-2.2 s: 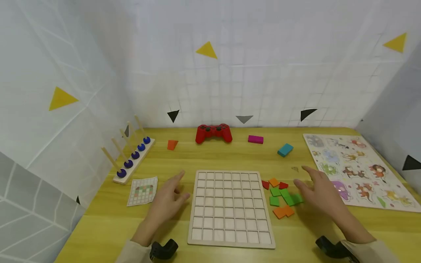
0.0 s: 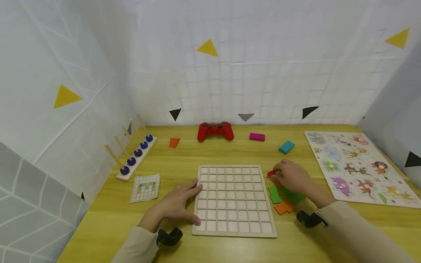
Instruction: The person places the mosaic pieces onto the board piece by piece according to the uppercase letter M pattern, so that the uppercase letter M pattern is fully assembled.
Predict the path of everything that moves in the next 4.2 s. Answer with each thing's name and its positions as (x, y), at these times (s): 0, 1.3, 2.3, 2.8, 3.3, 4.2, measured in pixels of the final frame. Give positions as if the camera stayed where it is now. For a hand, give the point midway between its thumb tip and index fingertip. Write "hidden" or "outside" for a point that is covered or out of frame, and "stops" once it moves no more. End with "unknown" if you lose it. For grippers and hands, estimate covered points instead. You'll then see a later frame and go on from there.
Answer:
red quarter-circle tile: (270, 174) (229, 182) (216, 183) stops
right hand: (276, 175) (234, 185) (228, 175) (289, 181) (284, 185) (278, 185)

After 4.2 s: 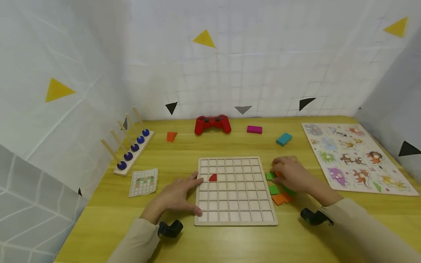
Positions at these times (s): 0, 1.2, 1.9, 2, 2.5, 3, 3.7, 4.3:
green square tile: (270, 176) (223, 175) stops
orange square tile: (278, 173) (278, 173) (278, 173) (278, 173) (278, 173) (272, 171) (271, 169) (264, 168)
right hand: (275, 177) (229, 176) (236, 173) (249, 168) (284, 174) (278, 172) (275, 171) (268, 171)

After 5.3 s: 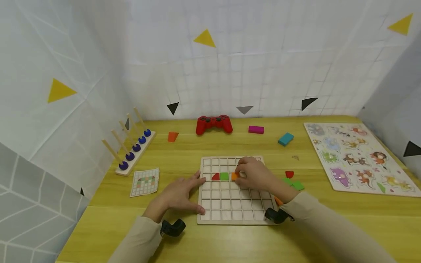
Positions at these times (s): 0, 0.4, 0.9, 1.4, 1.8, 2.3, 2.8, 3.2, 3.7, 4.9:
red quarter-circle tile: (289, 174) (289, 174) (289, 174) (289, 174) (288, 174) (285, 174) (286, 165) stops
green square tile: (288, 181) (288, 181) (288, 181) (288, 181) (288, 181) (288, 181) (288, 181) (283, 177) (274, 174) (242, 176)
right hand: (241, 178) (239, 177) (249, 171) (294, 174) (295, 175) (290, 180) (288, 174) (287, 179) (278, 176) (248, 176)

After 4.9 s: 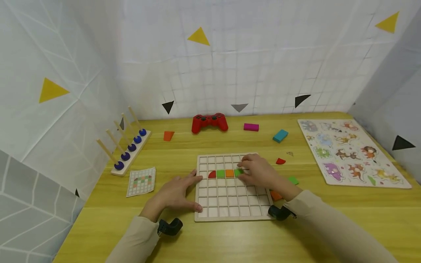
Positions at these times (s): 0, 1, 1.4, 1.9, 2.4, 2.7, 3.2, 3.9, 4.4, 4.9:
red quarter-circle tile: (280, 161) (280, 161) (280, 161) (272, 159) (278, 173) (278, 173) (275, 171) (266, 168) (247, 171) (246, 172)
right hand: (244, 173) (286, 163) (283, 163) (278, 161) (281, 163) (282, 170) (278, 174) (269, 171) (251, 176) (252, 174)

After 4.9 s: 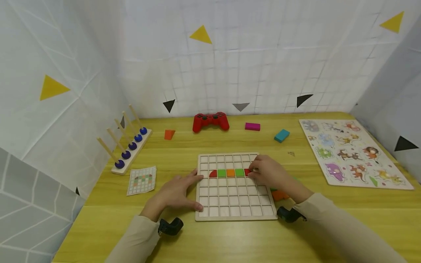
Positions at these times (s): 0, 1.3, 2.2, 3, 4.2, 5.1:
green square tile: hidden (296, 182) (275, 173) (218, 178) (213, 181) (213, 181)
right hand: (253, 174) (296, 184) (277, 175) (221, 181) (234, 172) (291, 193)

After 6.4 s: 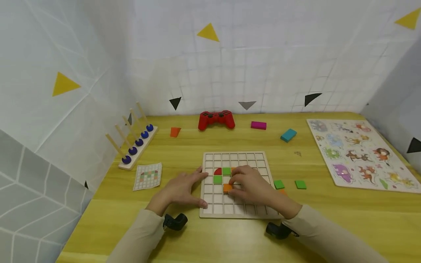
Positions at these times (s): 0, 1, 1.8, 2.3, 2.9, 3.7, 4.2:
orange square tile: (228, 188) (217, 189) stops
green square tile: (301, 185) (301, 185) (301, 184) (301, 183) (301, 184) (272, 179) (243, 180)
right hand: (233, 191) (224, 191) (267, 175) (307, 184) (306, 186) (277, 181) (249, 182)

